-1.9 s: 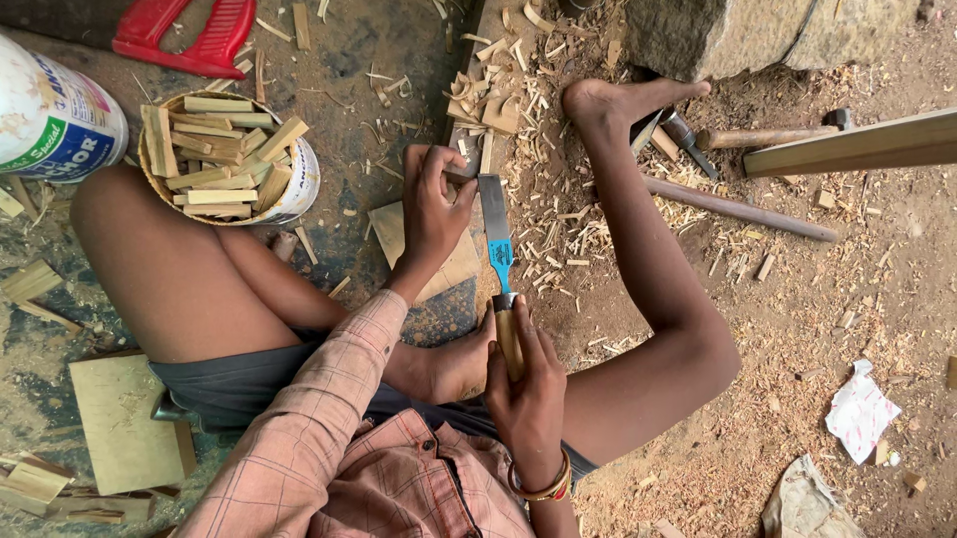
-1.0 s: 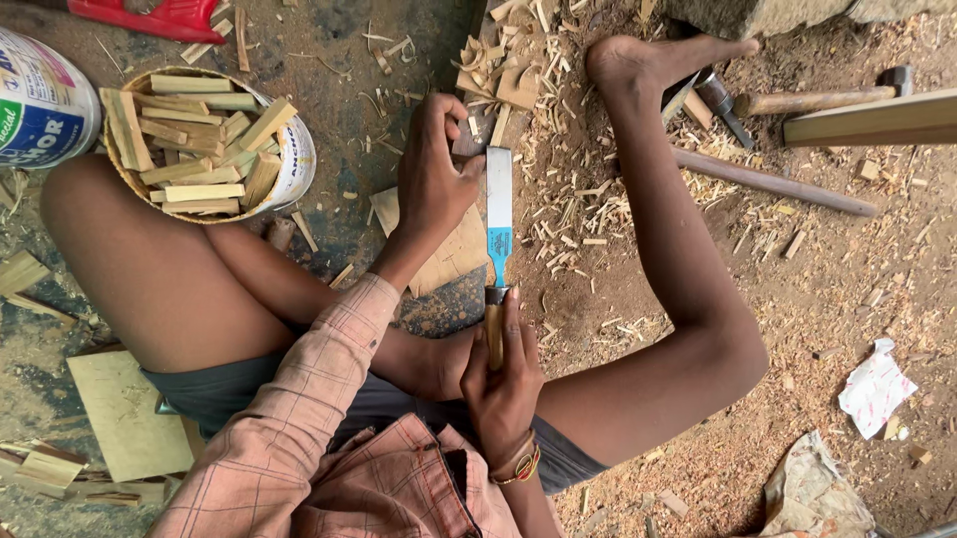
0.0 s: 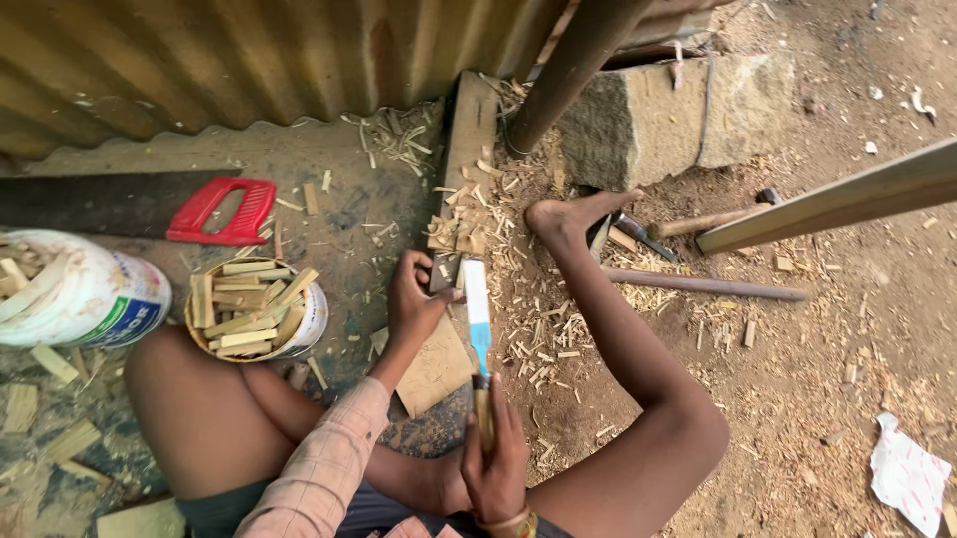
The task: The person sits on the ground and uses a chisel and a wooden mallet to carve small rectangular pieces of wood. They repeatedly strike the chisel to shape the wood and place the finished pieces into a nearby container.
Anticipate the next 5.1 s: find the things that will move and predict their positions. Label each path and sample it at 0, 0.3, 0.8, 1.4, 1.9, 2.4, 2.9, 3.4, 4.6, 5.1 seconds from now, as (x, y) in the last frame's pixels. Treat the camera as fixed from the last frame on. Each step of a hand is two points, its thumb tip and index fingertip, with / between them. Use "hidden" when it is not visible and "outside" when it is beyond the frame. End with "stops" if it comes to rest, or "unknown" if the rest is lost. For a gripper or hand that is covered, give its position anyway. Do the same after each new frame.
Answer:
left hand: (460, 293)/(428, 268) (446, 288)/(443, 273) (446, 289)/(442, 281) (451, 285)/(446, 277) (450, 279)/(449, 271) (450, 288)/(447, 282) (451, 287)/(448, 284) (458, 290)/(448, 271) (448, 281)/(447, 275) (449, 274)/(444, 274)
right hand: (475, 417)/(499, 373) (484, 427)/(510, 386) (466, 423)/(489, 379) (468, 420)/(492, 378) (463, 399)/(485, 356) (471, 400)/(501, 361) (469, 407)/(495, 366) (470, 409)/(498, 366) (468, 411)/(495, 369) (461, 414)/(488, 374)

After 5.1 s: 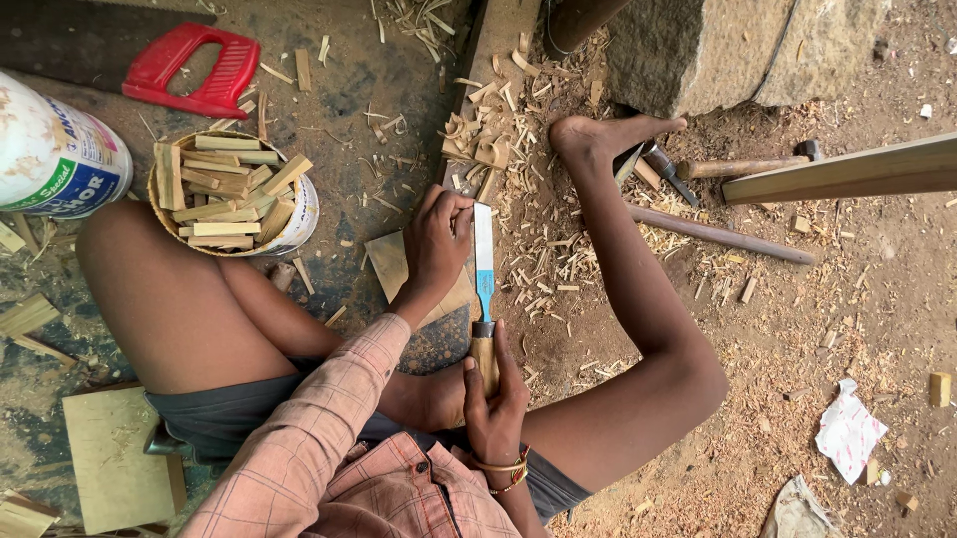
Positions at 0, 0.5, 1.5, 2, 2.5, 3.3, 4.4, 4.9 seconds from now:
blue chisel with wooden handle: (484, 297) (484, 292) (557, 263) (494, 293) (493, 279) (500, 289) (514, 298) (495, 288)
left hand: (468, 209)/(462, 208) (469, 209)/(463, 214) (462, 218)/(462, 219) (470, 215)/(468, 211) (477, 211)/(451, 198) (478, 211)/(454, 203) (473, 215)/(478, 194) (474, 222)/(473, 201)
right hand: (470, 362)/(502, 322) (471, 355)/(500, 317) (527, 323)/(571, 290) (486, 356)/(512, 315) (479, 339)/(505, 296) (499, 362)/(519, 311) (499, 357)/(529, 321) (485, 350)/(512, 311)

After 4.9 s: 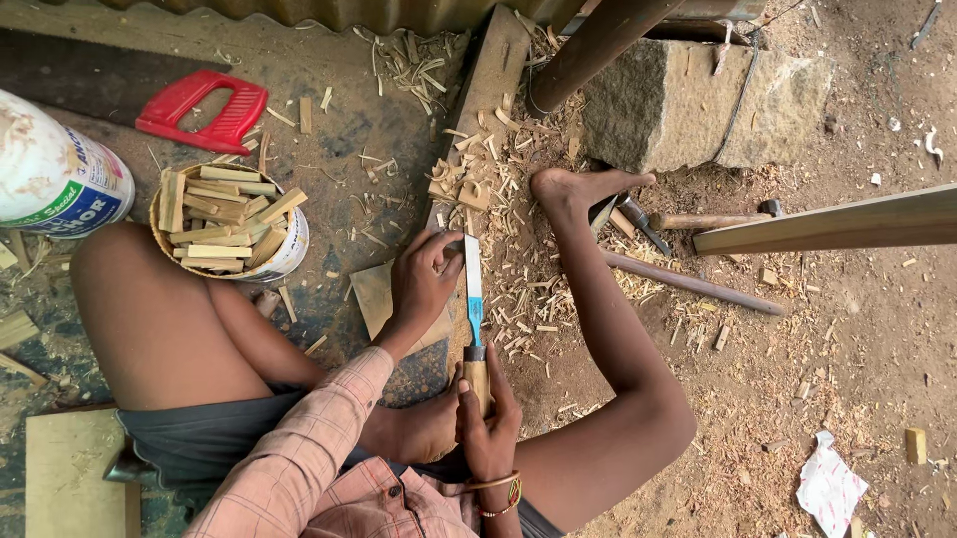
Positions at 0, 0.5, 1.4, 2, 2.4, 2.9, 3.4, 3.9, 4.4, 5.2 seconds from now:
blue chisel with wooden handle: (476, 323) (473, 324) (465, 287) (474, 321) (466, 293) (482, 317) (458, 278) (477, 321) (474, 289) (481, 313)
left hand: (457, 259)/(457, 238) (453, 254)/(451, 244) (448, 246)/(450, 240) (451, 249)/(451, 245) (447, 245)/(448, 242) (446, 244)/(447, 239) (445, 241)/(446, 236) (446, 244)/(446, 242) (449, 251)/(449, 251) (438, 241)/(444, 234)
right hand: (463, 384)/(492, 347) (463, 387)/(491, 347) (452, 337)/(478, 301) (468, 384)/(493, 341) (458, 341)/(486, 302) (479, 376)/(501, 335) (446, 333)/(475, 297) (475, 382)/(500, 337) (467, 363)/(492, 322) (494, 365)/(504, 333)

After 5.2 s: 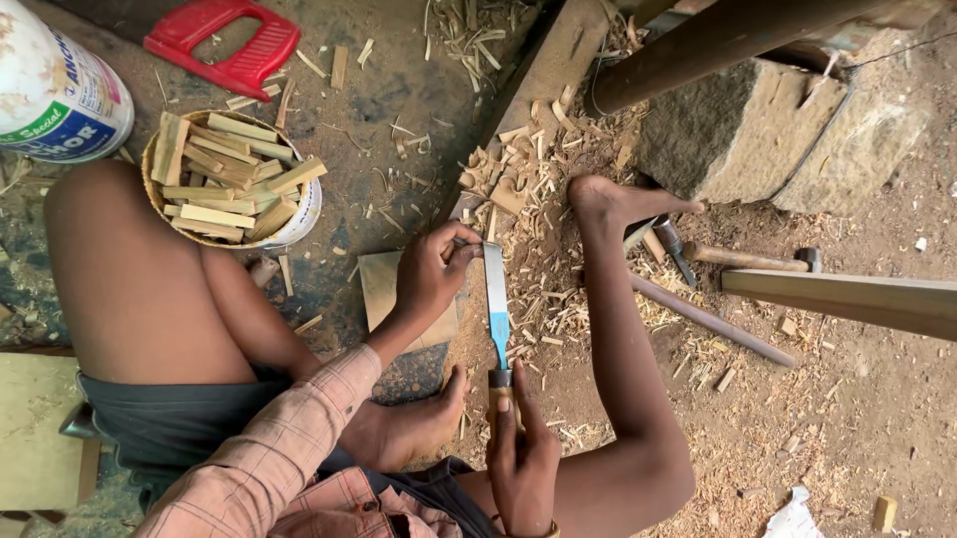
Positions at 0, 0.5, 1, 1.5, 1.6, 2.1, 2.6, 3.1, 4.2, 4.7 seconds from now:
blue chisel with wooden handle: (499, 339) (489, 338) (489, 296) (507, 327) (523, 343) (506, 359) (489, 341) (477, 329) (515, 354) (501, 334)
small pale wooden peg: (490, 226) (490, 226) (490, 226) (490, 226) (490, 226) (490, 226) (490, 226) (490, 226) (490, 226) (462, 257)
left hand: (467, 251)/(474, 244) (471, 251)/(472, 247) (471, 249)/(472, 248) (471, 253)/(474, 247) (471, 254)/(477, 239) (472, 259)/(476, 242) (472, 252)/(471, 244) (474, 248)/(449, 256) (475, 253)/(461, 251) (468, 257)/(468, 246)
right hand: (505, 400)/(520, 364) (490, 397)/(507, 364) (485, 351)/(503, 317) (503, 382)/(518, 346) (519, 401)/(535, 370) (507, 414)/(525, 381) (486, 400)/(509, 369) (465, 386)/(491, 354) (504, 401)/(521, 370) (496, 377)/(508, 351)

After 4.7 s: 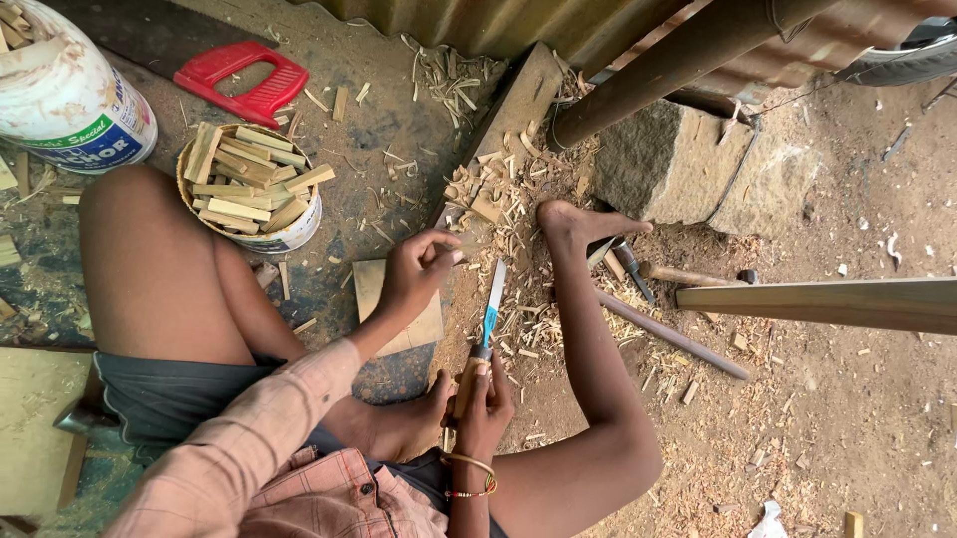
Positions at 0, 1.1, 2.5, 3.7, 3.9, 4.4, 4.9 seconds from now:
blue chisel with wooden handle: (486, 335) (461, 352) (466, 360) (472, 358) (473, 356) (476, 361) (473, 369)
small pale wooden peg: (453, 257) (257, 251) (244, 239) hidden hidden (226, 217) (226, 217)
small rectangular wooden piece: hidden hidden hidden (281, 172) (371, 193) (455, 235) (455, 237)
left hand: (458, 257)/(459, 248) (265, 264)/(254, 249) (230, 255)/(226, 242) (301, 186)/(299, 167) (356, 207)/(364, 186) (451, 247)/(448, 234) (461, 241)/(459, 233)
right hand: (481, 373)/(492, 352) (467, 380)/(472, 356) (468, 391)/(473, 370) (471, 387)/(477, 368) (470, 385)/(477, 366) (444, 416)/(483, 385) (440, 428)/(484, 395)

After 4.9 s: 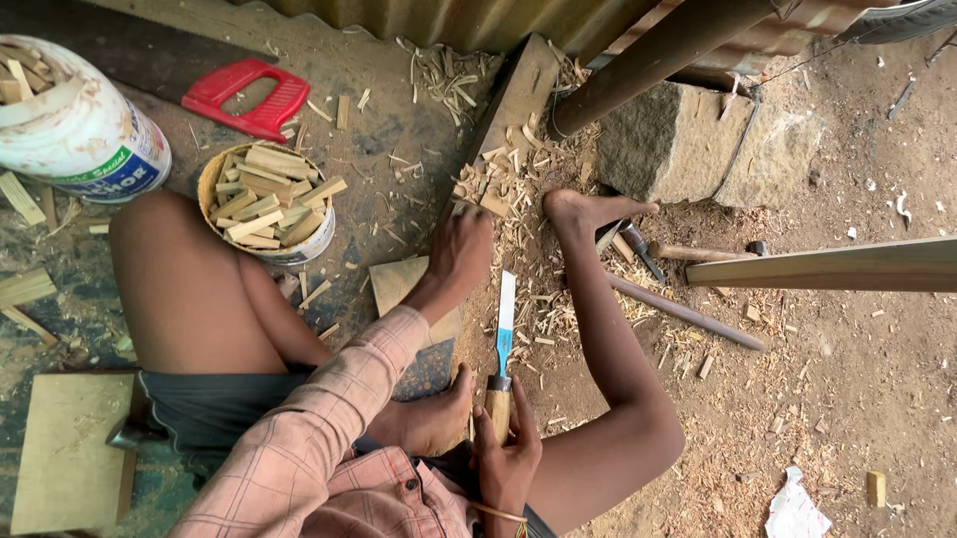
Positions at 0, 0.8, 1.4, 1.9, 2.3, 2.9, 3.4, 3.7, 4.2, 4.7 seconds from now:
blue chisel with wooden handle: (504, 354) (497, 348) (475, 329) (474, 321) (468, 310) (470, 305) (542, 316) (521, 331) (461, 290) (510, 320)
small rectangular wooden piece: (472, 229) (473, 232) (482, 232) (482, 232) (482, 232) (482, 232) (482, 232) (481, 234) (385, 268) (453, 245)
left hand: (479, 232)/(476, 224) (470, 229)/(461, 224) (448, 345)/(465, 313) (447, 356)/(465, 308) (455, 360)/(461, 301) (460, 349)/(468, 298) (472, 278)/(476, 258) (483, 250)/(468, 241) (381, 283)/(373, 284) (454, 264)/(442, 263)
right hand: (479, 414)/(517, 379) (476, 407)/(511, 372) (463, 388)/(491, 353) (461, 380)/(487, 343) (454, 371)/(479, 337) (456, 360)/(478, 332) (505, 368)/(543, 340) (492, 382)/(525, 355) (461, 348)/(485, 311) (492, 366)/(524, 340)

